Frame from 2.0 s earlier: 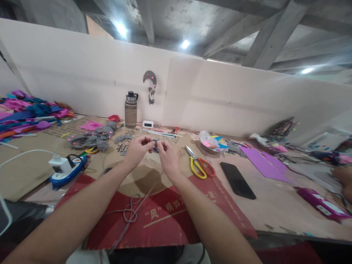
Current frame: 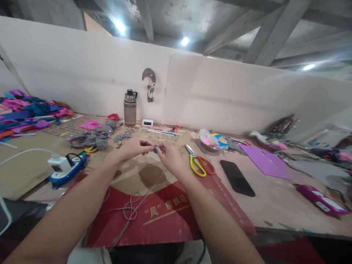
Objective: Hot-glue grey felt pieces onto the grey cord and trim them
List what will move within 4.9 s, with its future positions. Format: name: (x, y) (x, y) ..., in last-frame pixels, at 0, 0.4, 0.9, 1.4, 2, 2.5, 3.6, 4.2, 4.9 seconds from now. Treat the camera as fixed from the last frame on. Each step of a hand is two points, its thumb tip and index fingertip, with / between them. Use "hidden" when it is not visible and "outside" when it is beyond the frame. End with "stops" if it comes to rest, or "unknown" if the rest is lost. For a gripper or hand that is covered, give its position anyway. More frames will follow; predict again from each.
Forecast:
small grey felt piece: (156, 149) (155, 147) (155, 144) (157, 143) (157, 143) (157, 141) (143, 131) stops
blue hot glue gun: hidden hidden hidden hidden hidden hidden (165, 153) (170, 134) (161, 135)
left hand: (154, 148)/(155, 150) (154, 148)/(153, 150) (156, 143)/(154, 144) (158, 144)/(157, 143) (157, 142)/(156, 143) (156, 140)/(156, 143) (143, 130)/(142, 133) stops
right hand: (158, 148)/(156, 150) (159, 145)/(158, 144) (158, 145)/(157, 147) (161, 143)/(160, 146) (160, 146)/(158, 145) (160, 147)/(156, 147) (166, 149)/(170, 152) (170, 146)/(169, 138) (163, 145)/(163, 137)

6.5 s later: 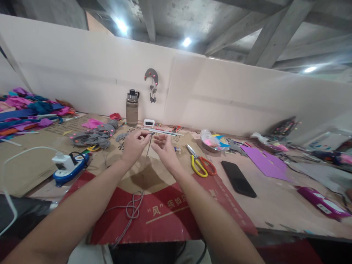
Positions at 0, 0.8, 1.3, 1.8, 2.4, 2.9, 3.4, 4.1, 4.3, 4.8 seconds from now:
small grey felt piece: (152, 133) (158, 138) (158, 138) (159, 139) (159, 140) (158, 142) (161, 145) stops
blue hot glue gun: (165, 139) (159, 147) stops
left hand: (150, 135)/(150, 135) (157, 138)/(157, 139) (158, 139)/(158, 140) (159, 140)/(158, 141) (159, 139)/(158, 142) (159, 141)/(158, 144) (159, 144)/(160, 146) (157, 145)/(157, 147) (157, 144)/(156, 146) (158, 148)/(159, 147)
right hand: (155, 143)/(161, 138) (161, 139)/(160, 141) (161, 139)/(161, 141) (161, 139)/(161, 141) (162, 141)/(161, 142) (161, 142)/(161, 143) (162, 143)/(162, 144) (160, 146)/(159, 145) (161, 145)/(159, 146) (163, 147)/(162, 148)

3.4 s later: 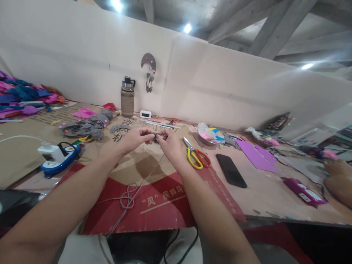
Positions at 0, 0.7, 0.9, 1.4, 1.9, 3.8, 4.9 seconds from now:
small grey felt piece: (156, 136) (153, 137) (153, 137) (155, 139) (153, 137) (143, 123) (141, 126)
scissors with yellow and red handles: (195, 155) (195, 155) (195, 155) (195, 155) (195, 155) (191, 152) (173, 133)
left hand: (154, 136)/(156, 138) (153, 137)/(153, 139) (153, 136)/(152, 138) (154, 140)/(154, 139) (153, 138)/(152, 139) (143, 124)/(142, 124) (141, 126)/(140, 129)
right hand: (158, 135)/(157, 136) (156, 138)/(155, 137) (157, 136)/(155, 138) (159, 139)/(157, 140) (157, 138)/(156, 139) (194, 152)/(195, 151) (173, 139)/(174, 125)

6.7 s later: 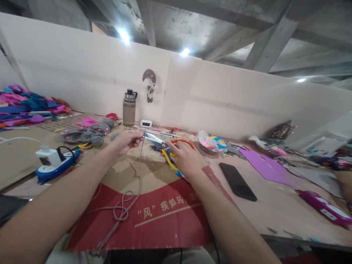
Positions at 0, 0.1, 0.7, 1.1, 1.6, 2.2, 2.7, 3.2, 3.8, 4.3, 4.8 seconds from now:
blue hot glue gun: (159, 148) (159, 148) (159, 148) (159, 148) (159, 148) (162, 150) (169, 142) (167, 135) (152, 138) (151, 139) (150, 139)
scissors with yellow and red handles: (167, 147) (166, 147) (165, 149) (168, 149) (182, 152) (195, 162) stops
left hand: (144, 135)/(143, 137) (144, 135)/(142, 137) (144, 135)/(141, 137) (141, 131)/(140, 134) (139, 129)/(139, 131) (146, 134)/(145, 135) (148, 135)/(145, 139) (142, 132)/(140, 135) (145, 136)/(143, 138) stops
right hand: (172, 154)/(167, 142) (173, 154)/(167, 142) (172, 155)/(166, 143) (173, 153)/(170, 142) (184, 153)/(183, 148) (167, 151)/(170, 155) (173, 150)/(174, 145) (168, 145)/(167, 141) (164, 152)/(162, 147) (163, 153)/(161, 149) (162, 153)/(160, 150)

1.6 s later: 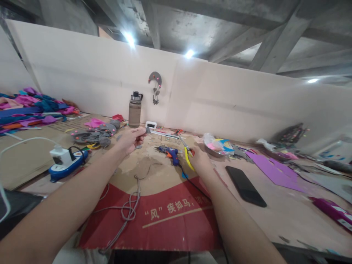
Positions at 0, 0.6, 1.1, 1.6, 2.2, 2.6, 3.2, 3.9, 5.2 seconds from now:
small grey felt piece: (148, 130) (153, 134) (155, 136) (150, 133) (152, 136) stops
blue hot glue gun: (170, 153) (170, 151) (176, 144) (178, 138) (168, 142) (168, 143) stops
scissors with yellow and red handles: (188, 153) (200, 164) stops
left hand: (146, 130)/(146, 132) (153, 135)/(152, 136) (154, 136)/(152, 140) (149, 133)/(147, 136) (152, 137)/(150, 139) stops
right hand: (189, 154)/(189, 150) (173, 152)/(175, 156) (179, 152)/(180, 146) (175, 147)/(174, 143) (170, 153)/(168, 149) (169, 154)/(167, 150) stops

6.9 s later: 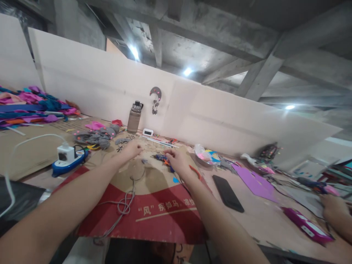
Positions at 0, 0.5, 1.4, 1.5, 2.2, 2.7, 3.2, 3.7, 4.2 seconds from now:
left hand: (143, 152)/(141, 154) (153, 137)/(153, 143) (160, 147)/(157, 147) (160, 148)/(157, 148) (160, 147)/(158, 147) (160, 150)/(159, 150) (162, 146)/(161, 148) (161, 148)/(159, 150) (160, 149)/(158, 150)

